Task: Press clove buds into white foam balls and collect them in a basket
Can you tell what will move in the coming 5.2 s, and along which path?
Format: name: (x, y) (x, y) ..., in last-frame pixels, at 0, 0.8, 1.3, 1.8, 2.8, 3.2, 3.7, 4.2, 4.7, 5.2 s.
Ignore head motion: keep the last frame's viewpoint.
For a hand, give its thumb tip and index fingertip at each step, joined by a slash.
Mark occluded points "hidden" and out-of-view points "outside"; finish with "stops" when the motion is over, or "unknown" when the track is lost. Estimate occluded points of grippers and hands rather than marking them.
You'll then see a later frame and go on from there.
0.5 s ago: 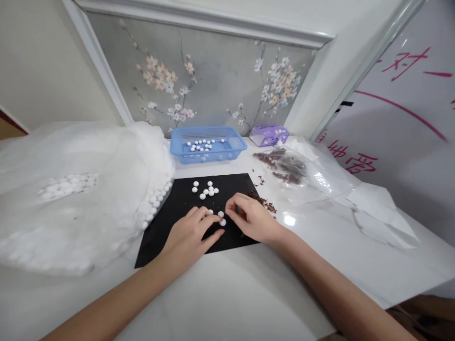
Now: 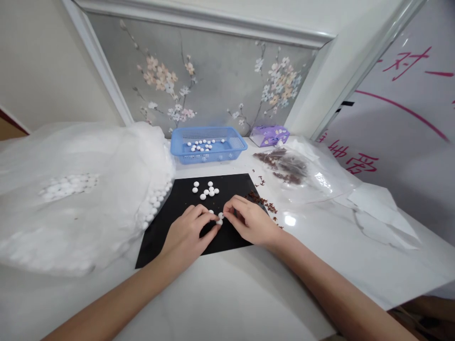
white foam ball: (220, 222) hidden hidden (217, 222) (209, 255) stops
white foam ball: (221, 215) (221, 215) (221, 215) (221, 215) (221, 215) (219, 225) (216, 223) stops
right hand: (228, 214)/(227, 219) (223, 222)/(219, 224) (230, 226)/(220, 227) (247, 212)/(241, 214) (229, 215)/(226, 219) (225, 219)/(223, 224) (224, 221)/(220, 224) (223, 225)/(218, 226) (227, 227)/(220, 229) (228, 228)/(220, 229)

